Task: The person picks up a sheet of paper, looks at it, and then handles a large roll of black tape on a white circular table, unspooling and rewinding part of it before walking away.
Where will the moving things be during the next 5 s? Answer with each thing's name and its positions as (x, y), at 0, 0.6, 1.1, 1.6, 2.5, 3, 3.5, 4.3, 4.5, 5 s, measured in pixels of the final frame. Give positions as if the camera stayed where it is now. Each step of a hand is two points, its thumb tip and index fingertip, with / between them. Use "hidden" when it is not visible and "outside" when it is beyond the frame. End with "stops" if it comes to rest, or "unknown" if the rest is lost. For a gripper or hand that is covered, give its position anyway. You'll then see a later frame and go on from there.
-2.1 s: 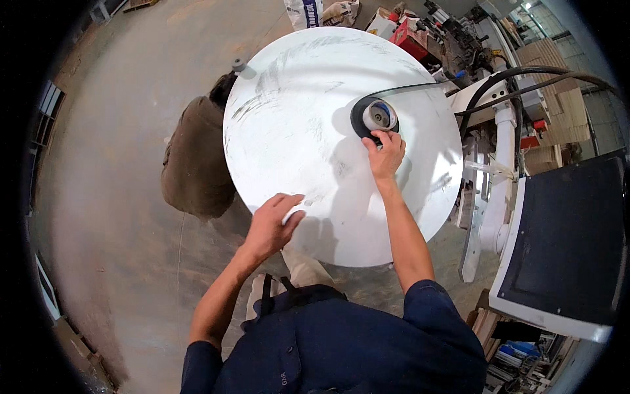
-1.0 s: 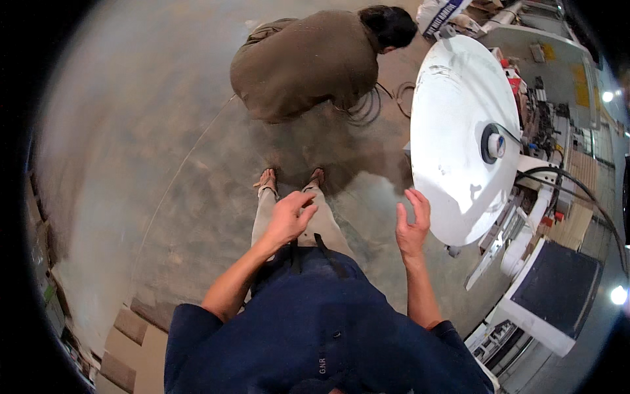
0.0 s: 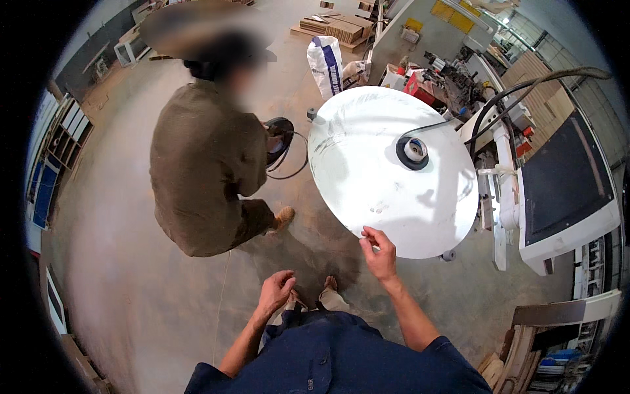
large roll of black tape: (278, 135) (278, 135) (284, 200) (351, 239) (443, 248) (463, 232) (483, 231) (491, 213) (484, 210) (471, 211)
left hand: (294, 279)/(292, 272) (304, 272)/(300, 263) (296, 268)/(293, 255) (347, 287)/(334, 270) (398, 316)/(393, 302) (463, 261)/(444, 230) (422, 250)/(422, 244) (443, 168)/(440, 167) (445, 183)/(434, 184) (427, 129)/(419, 133)
right hand: (364, 238)/(366, 228) (359, 185)/(361, 173) (315, 190)/(294, 187) (370, 258)/(334, 226) (478, 250)/(435, 237) (507, 229)/(469, 215) (518, 222)/(484, 209) (511, 209)/(483, 195) (499, 206)/(475, 194) (499, 211)/(472, 199)

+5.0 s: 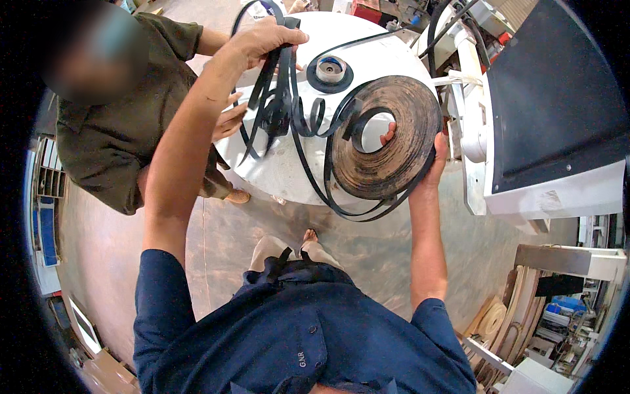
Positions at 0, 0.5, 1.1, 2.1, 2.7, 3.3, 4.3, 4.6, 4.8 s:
large roll of black tape: (386, 137) (372, 151) (347, 151) (334, 150) stops
left hand: (306, 39)/(298, 47) (275, 53)/(265, 57) (259, 51)/(253, 56) (256, 92)/(246, 66) (253, 124)/(253, 110) (270, 98)/(271, 81) (284, 100)/(295, 89) (269, 106)/(286, 93) (242, 113)/(267, 107)
right hand: (448, 133)/(406, 118) (432, 172)/(404, 147) (394, 183)/(377, 163) (363, 188)/(352, 187) (373, 206)/(359, 203) (358, 183)/(354, 187) (426, 262)/(418, 263) (381, 230)/(375, 230) (361, 214)/(358, 216)

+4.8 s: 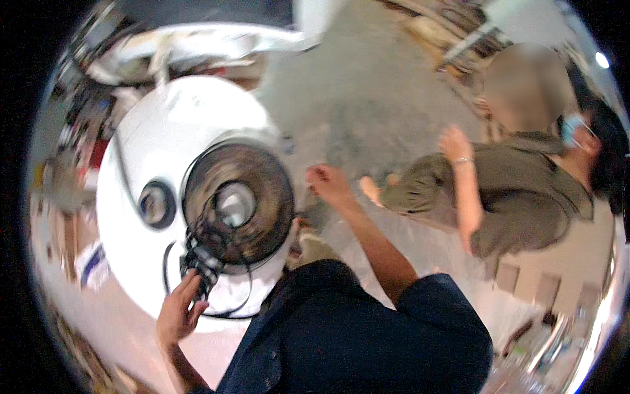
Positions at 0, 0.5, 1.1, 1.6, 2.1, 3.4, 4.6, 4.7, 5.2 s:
left hand: (206, 304)/(197, 278) (198, 170)/(194, 165) (193, 176)/(185, 167) (199, 287)/(194, 273) (129, 259)/(135, 248) (84, 208)/(96, 198) (78, 293)/(84, 279) (91, 287)/(96, 276) (65, 216)/(67, 209)
right hand: (307, 174)/(308, 175) (294, 189)/(299, 184) (290, 189)/(301, 172) (246, 238)/(244, 216) (259, 156)/(258, 141) (227, 279)/(219, 270) (290, 331)/(274, 327) (263, 336)/(251, 326) (149, 212)/(144, 176)

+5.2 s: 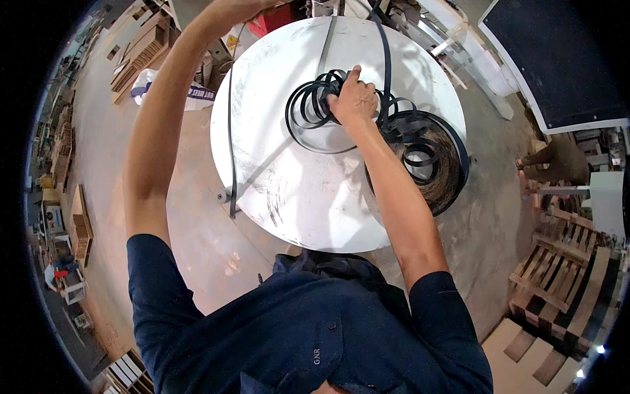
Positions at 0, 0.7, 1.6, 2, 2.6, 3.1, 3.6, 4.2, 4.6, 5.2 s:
left hand: (274, 4)/(274, 4) (321, 44)/(320, 42) (431, 127)/(431, 121) (364, 88)/(374, 89) (330, 143)/(336, 138) (254, 134)/(262, 120) (241, 132)/(247, 123) (282, 109)/(283, 97) (285, 80)/(287, 84) (339, 210)/(343, 192)
right hand: (332, 98)/(359, 73) (526, 188)/(522, 168) (481, 158)/(469, 145) (462, 173)/(460, 167) (427, 156)/(435, 151) (464, 156)/(465, 152) (470, 152)/(467, 148) (459, 149)/(466, 142) (350, 220)/(347, 210) (357, 213)/(352, 208)

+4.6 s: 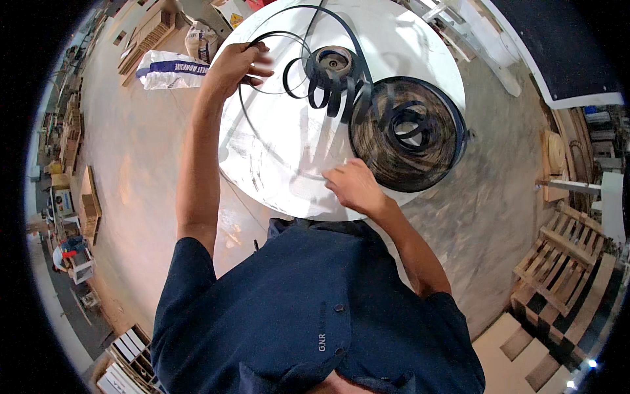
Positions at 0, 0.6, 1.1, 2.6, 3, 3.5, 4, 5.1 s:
left hand: (262, 48)/(267, 52) (313, 173)/(316, 154) (335, 159)/(336, 149) (347, 146)/(348, 135) (350, 147)/(347, 144) (351, 137)/(351, 133) (369, 121)/(371, 118) (366, 116)/(371, 105)
right hand: (330, 186)/(329, 177) (332, 178)/(328, 173) (351, 135)/(356, 123) (369, 114)/(365, 124) (373, 117)/(368, 122) (381, 134)/(377, 119) (387, 120)/(387, 111) (378, 118)/(380, 99)

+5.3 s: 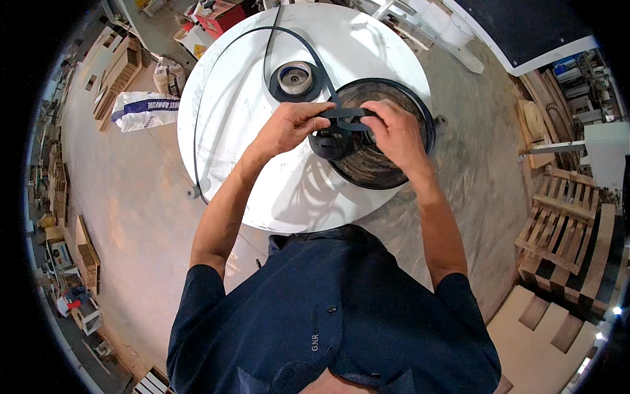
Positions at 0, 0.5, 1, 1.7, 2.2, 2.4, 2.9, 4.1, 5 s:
left hand: (328, 124)/(333, 107) (337, 122)/(339, 118) (339, 107)/(343, 103) (357, 90)/(363, 80) (358, 94)/(364, 86) (355, 90)/(362, 81) (343, 116)/(351, 107) (328, 161)/(338, 154) (344, 146)/(350, 126)
right hand: (365, 117)/(365, 104) (362, 115)/(363, 98) (360, 112)/(361, 95) (386, 100)/(390, 86) (381, 98)/(381, 86) (379, 98)/(379, 89) (367, 124)/(358, 135) (366, 133)/(358, 132) (368, 142)/(368, 128)

